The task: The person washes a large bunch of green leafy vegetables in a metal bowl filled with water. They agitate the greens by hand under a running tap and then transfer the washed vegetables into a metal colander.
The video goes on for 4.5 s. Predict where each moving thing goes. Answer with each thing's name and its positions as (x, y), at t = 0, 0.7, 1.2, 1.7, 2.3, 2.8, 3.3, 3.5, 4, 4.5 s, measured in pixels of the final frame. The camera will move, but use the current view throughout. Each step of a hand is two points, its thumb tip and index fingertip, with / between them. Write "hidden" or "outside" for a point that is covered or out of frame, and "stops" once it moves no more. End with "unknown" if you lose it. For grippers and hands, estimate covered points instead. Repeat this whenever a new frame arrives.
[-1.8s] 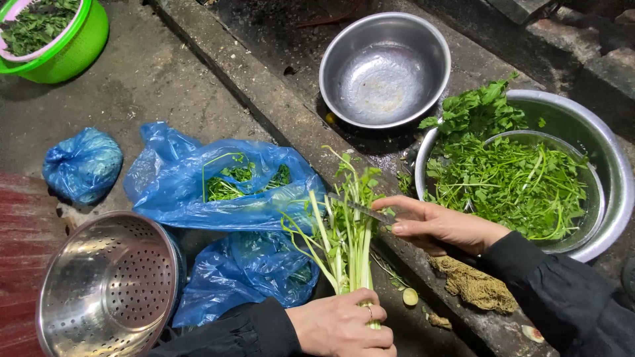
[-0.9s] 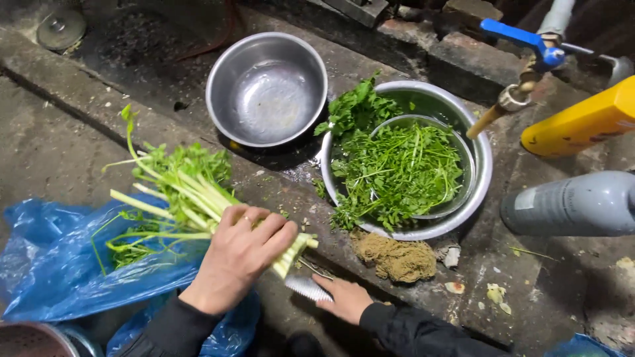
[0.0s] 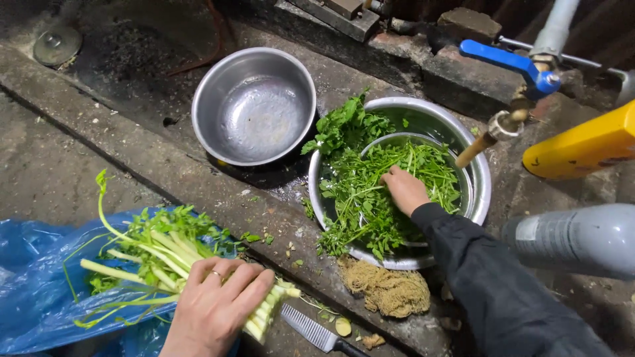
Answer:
bunch of celery stalks: (179, 263) (166, 276) (213, 258) (186, 288) (294, 197) (377, 177) (381, 181) stops
pile of loose leafy greens: (387, 193) (385, 194) (389, 197) (390, 203) (361, 217) stops
left hand: (254, 282)/(269, 276) (271, 320)/(265, 291) (295, 282)/(302, 281) (277, 310)/(287, 308) (385, 241)/(405, 224) (457, 205)/(468, 168) (389, 252)/(389, 230) (390, 245)/(391, 222) (390, 253)/(390, 231) (388, 251)/(386, 231)
right hand: (393, 190)/(385, 183) (382, 176)/(379, 169) (376, 182)/(379, 184) (377, 176)/(375, 181) (376, 309)/(358, 286) (407, 308)/(414, 312) (411, 248)/(416, 250) (427, 225)/(434, 225) (425, 181)/(426, 180) (434, 172)/(433, 174)

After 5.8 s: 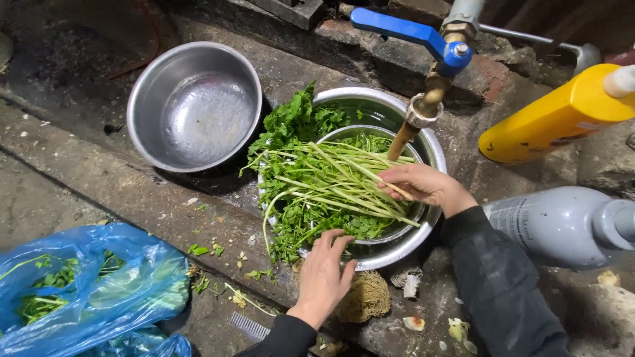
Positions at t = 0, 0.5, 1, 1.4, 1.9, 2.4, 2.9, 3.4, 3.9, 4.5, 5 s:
short yellowish stalk piece: (395, 188) (349, 223) (392, 315) (398, 318) stops
left hand: (353, 261)/(349, 239) (339, 218)/(343, 211) (374, 212)/(353, 206) (340, 239)/(339, 228) (318, 239)/(319, 228) (323, 237)/(321, 224) (328, 200)/(321, 199) (307, 195)/(307, 194) (250, 259)/(242, 244) (300, 230)/(289, 225) (323, 237)/(308, 226)
right hand: (381, 182)/(374, 178) (364, 228)/(361, 230) (372, 294)/(378, 290) (334, 182)/(324, 159) (307, 167)/(306, 167) (317, 166)/(316, 168) (329, 203)/(322, 176) (338, 188)/(337, 155) (327, 209)/(327, 166) (329, 205)/(337, 156) (302, 199)/(297, 159)

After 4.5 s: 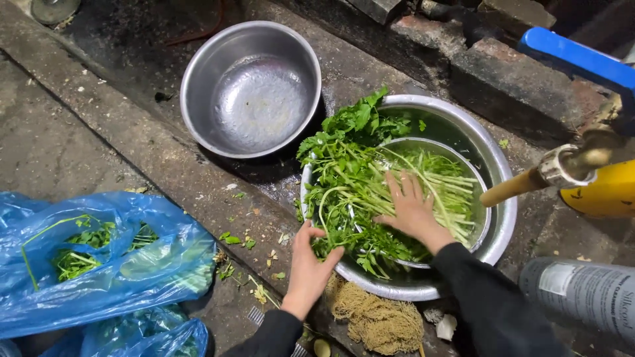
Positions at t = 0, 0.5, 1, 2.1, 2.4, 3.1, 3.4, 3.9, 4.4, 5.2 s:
bunch of celery stalks: (387, 193) (397, 198) (405, 193) (395, 199) (392, 196) (390, 191) (388, 199) (387, 198) (396, 207) (391, 187)
pile of loose leafy greens: (367, 233) (367, 233) (367, 233) (399, 216) (409, 221) (419, 206) (424, 189) (429, 192) (427, 204) (413, 235)
left hand: (341, 247)/(329, 238) (363, 258)/(348, 242) (365, 233)/(336, 199) (426, 253)/(360, 221) (409, 242)/(368, 212) (389, 256)/(375, 212) (374, 242)/(367, 226) (382, 253)/(363, 229) (387, 243)/(371, 227) (378, 246)/(355, 230)
right hand: (371, 221)/(389, 169) (344, 210)/(346, 166) (369, 223)/(352, 194) (391, 211)/(408, 170) (398, 219)/(410, 169) (399, 210)/(395, 191) (387, 234)/(373, 208) (393, 224)/(387, 205) (407, 210)/(414, 181) (425, 224)/(412, 188)

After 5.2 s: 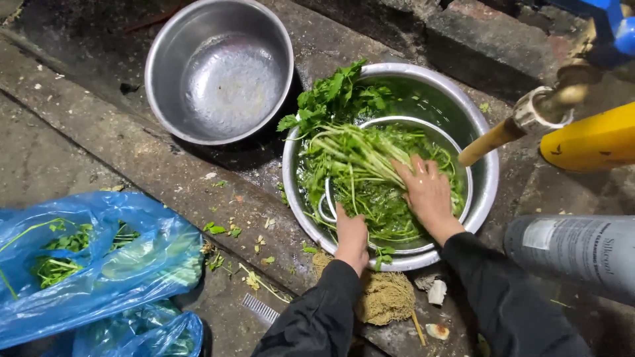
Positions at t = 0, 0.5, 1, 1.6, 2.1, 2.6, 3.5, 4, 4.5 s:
bunch of celery stalks: (372, 161) (387, 178) (376, 183) (379, 170) (383, 183) (369, 188) (382, 177) (379, 178) (392, 191)
pile of loose leafy greens: (392, 203) (408, 158) (396, 159) (378, 204) (385, 200) (392, 214) (407, 191) (401, 207) (419, 222)
left hand: (362, 219)/(338, 206) (362, 223)/(344, 206) (351, 213)/(332, 202) (353, 214)/(333, 199) (349, 216)/(334, 198) (363, 216)/(338, 205) (388, 199)/(354, 201) (384, 214)/(348, 206) (390, 171)/(378, 156)
right hand: (409, 195)/(393, 159) (347, 185)/(341, 148) (371, 203)/(353, 195) (362, 185)/(357, 170) (380, 194)/(356, 184) (377, 167)/(370, 154) (394, 209)/(412, 162) (387, 157)/(395, 161) (395, 171)/(396, 169)

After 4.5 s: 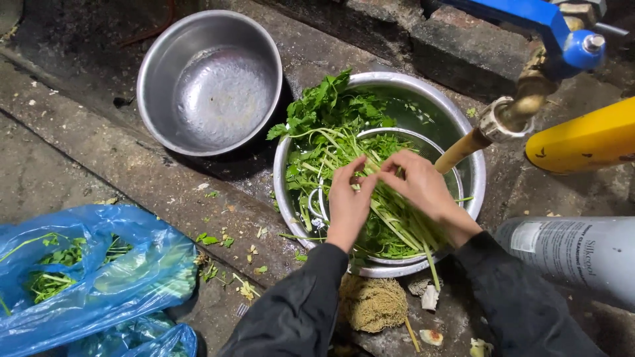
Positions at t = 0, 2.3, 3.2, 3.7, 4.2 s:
serrated knife with black handle: (243, 310) outside outside outside outside
left hand: (376, 175)/(365, 160) outside outside outside (341, 352)/outside
right hand: (383, 175)/(383, 173) (541, 168)/(506, 167) (353, 248)/(349, 245) (403, 251)/(387, 242) (382, 203)/(371, 189)

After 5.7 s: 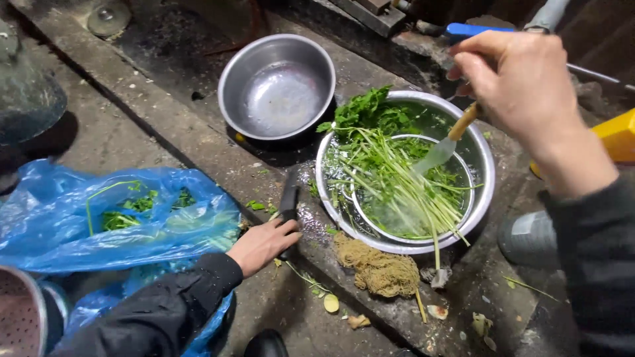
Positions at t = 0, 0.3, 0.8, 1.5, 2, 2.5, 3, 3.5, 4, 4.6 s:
bunch of celery stalks: (402, 183) (402, 183) (402, 175) (428, 165) (407, 175) (397, 176) (402, 175) (398, 179) stops
blue tap handle: (481, 32) (498, 43) stops
pile of loose leafy greens: (415, 159) (415, 159) (406, 154) (422, 138) (398, 155) stops
left hand: (281, 241)/(290, 242) (287, 243)/(292, 240) (401, 197)/(365, 196) (431, 163)/(419, 175) (397, 202)/(370, 200) (378, 194)/(357, 197) (380, 190)/(357, 194) (390, 212)/(379, 196) (390, 202)/(372, 194) (391, 197)/(369, 194)
right hand: (452, 63)/(446, 61) (421, 199)/(415, 191) (409, 175)/(431, 162) (429, 171)/(446, 148) (420, 176)/(408, 155) (397, 195)/(392, 177) (419, 178)/(412, 166) (393, 188)/(386, 174) (403, 182)/(401, 165) (404, 187)/(412, 178)

